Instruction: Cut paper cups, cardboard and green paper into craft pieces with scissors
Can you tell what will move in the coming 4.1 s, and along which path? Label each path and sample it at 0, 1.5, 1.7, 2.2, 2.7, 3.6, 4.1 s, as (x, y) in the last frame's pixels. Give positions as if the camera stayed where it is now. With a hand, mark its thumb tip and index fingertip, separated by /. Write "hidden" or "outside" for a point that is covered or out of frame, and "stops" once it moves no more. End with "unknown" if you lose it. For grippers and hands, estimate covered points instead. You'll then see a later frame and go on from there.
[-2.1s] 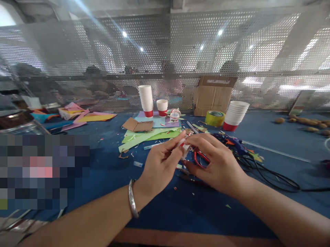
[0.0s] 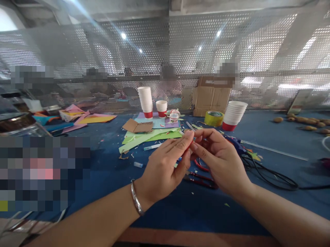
white paper cup bottom: hidden (180, 146) (183, 153) (184, 160) (177, 158) (179, 154) (181, 150)
white paper cup bottom with red edge: hidden (180, 151) (183, 147) (177, 161) (180, 158) (182, 155) (185, 149)
left hand: (189, 156)/(199, 134) (189, 155)/(185, 143) (184, 146)/(182, 147) (185, 140)/(192, 153) (186, 139)/(184, 153) (184, 138)/(175, 147) (186, 140)/(179, 145)
right hand: (192, 143)/(194, 137) (187, 154)/(185, 147) (187, 149)/(186, 144) (185, 151)/(183, 151) (181, 164)/(180, 150) (185, 157)/(188, 162) (189, 154)/(191, 160)

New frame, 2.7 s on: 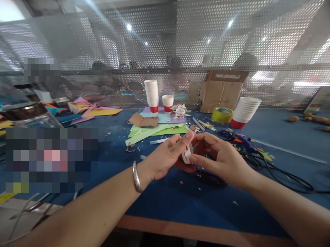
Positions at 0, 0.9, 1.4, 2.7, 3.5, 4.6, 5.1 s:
white paper cup bottom: (185, 152) (187, 149) (191, 145) (191, 139) (191, 142) (190, 143) (172, 133)
white paper cup bottom with red edge: (189, 152) (191, 149) (195, 143) (193, 145) (192, 146) (190, 148) (175, 131)
left hand: (196, 134)/(192, 148) (194, 132)/(183, 142) (196, 135)/(188, 139) (189, 150)/(197, 134) (197, 146)/(199, 148) (193, 146)/(194, 147) (174, 132)/(177, 126)
right hand: (189, 159)/(188, 145) (194, 152)/(197, 158) (198, 149)/(200, 155) (203, 144)/(201, 140) (203, 149)/(194, 143) (196, 151)/(197, 143) (203, 152)/(199, 153)

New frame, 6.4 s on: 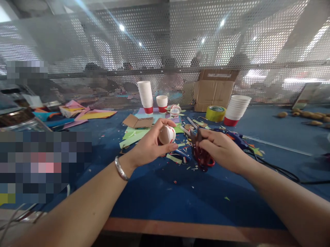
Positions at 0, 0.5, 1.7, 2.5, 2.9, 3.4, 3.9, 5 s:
white paper cup bottom: (167, 135) (171, 138) (170, 140) (171, 142) (174, 146) (182, 147) (185, 146) (167, 137)
white paper cup bottom with red edge: (172, 134) (177, 136) (175, 140) (178, 142) (177, 150) (186, 149) (190, 147) (184, 158)
small dark thread snips: (198, 141) (199, 142) (188, 146) (188, 147) (194, 141) (196, 142) (197, 141) (194, 142)
left hand: (179, 147)/(174, 128) (184, 148)/(180, 131) (177, 151)/(177, 135) (182, 153)/(179, 137) (181, 148)/(183, 140) (186, 146)/(186, 129) (188, 140)/(187, 132) (175, 139)/(175, 138)
right hand: (198, 142)/(202, 148) (194, 133)/(202, 150) (185, 147)/(189, 161) (183, 151)/(192, 163) (185, 154)/(186, 143) (185, 162)/(182, 143) (185, 158)/(184, 142) (187, 143)/(188, 144)

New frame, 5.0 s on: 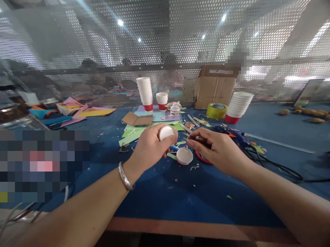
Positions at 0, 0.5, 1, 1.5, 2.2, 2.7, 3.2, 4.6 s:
white paper cup bottom: (167, 135) (172, 140) (173, 141) (174, 143) (175, 146) (180, 153) (175, 144) (175, 147)
left hand: (176, 137)/(175, 136) (180, 141)/(175, 144) (180, 142)/(175, 143) (183, 143)/(177, 145) (185, 145)/(183, 149) (190, 148)/(186, 156) (182, 141)/(181, 147) (181, 146)/(180, 148)
right hand: (188, 141)/(189, 142) (187, 144)/(191, 148) (187, 143)/(195, 150) (189, 143)/(194, 151) (186, 147)/(197, 150) (188, 146)/(191, 153) (189, 140)/(193, 149) (189, 145)/(206, 155)

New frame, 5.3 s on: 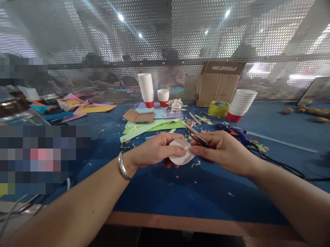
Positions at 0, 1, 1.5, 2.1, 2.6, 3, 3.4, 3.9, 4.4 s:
white paper cup bottom: (179, 151) (178, 136) (181, 140) (181, 141) (182, 142) (182, 144) (181, 145) (180, 146) (181, 148)
small dark thread snips: (199, 139) (197, 135) (197, 135) (198, 136) (199, 135) (200, 137) (199, 136) (200, 137) (202, 133)
left hand: (190, 153)/(188, 156) (184, 133)/(183, 134) (188, 139)/(189, 136) (188, 140)/(189, 138) (189, 140)/(187, 142) (190, 142)/(188, 143) (189, 137)/(186, 144) (189, 138)/(186, 146) (188, 139)/(188, 146)
right hand: (189, 151)/(194, 156) (192, 137)/(196, 148) (193, 139)/(195, 148) (193, 139)/(198, 148) (194, 139)/(199, 148) (193, 139)/(202, 150) (193, 140)/(197, 149) (193, 141)/(200, 151) (194, 134)/(203, 144)

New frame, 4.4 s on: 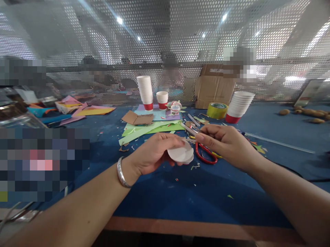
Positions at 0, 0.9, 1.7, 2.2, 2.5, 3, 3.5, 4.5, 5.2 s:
white paper cup bottom: (180, 150) (170, 133) (177, 137) (177, 137) (177, 137) (176, 137) (179, 139) (179, 152) (182, 142)
small dark thread snips: (201, 136) (198, 138) (197, 140) (197, 140) (197, 140) (197, 140) (197, 136) (200, 143) (198, 136)
left hand: (187, 142)/(187, 149) (175, 136)/(173, 132) (175, 141)/(180, 137) (174, 141)/(177, 141) (175, 141)/(178, 139) (177, 140)/(179, 136) (185, 142)/(180, 137) (192, 143)/(188, 144) (186, 148)/(185, 139)
right hand: (193, 136)/(202, 146) (189, 141)/(198, 150) (188, 144)/(201, 155) (188, 143)/(203, 155) (188, 143)/(203, 155) (189, 143)/(199, 155) (188, 144)/(196, 147) (193, 148)/(194, 152) (193, 139)/(197, 144)

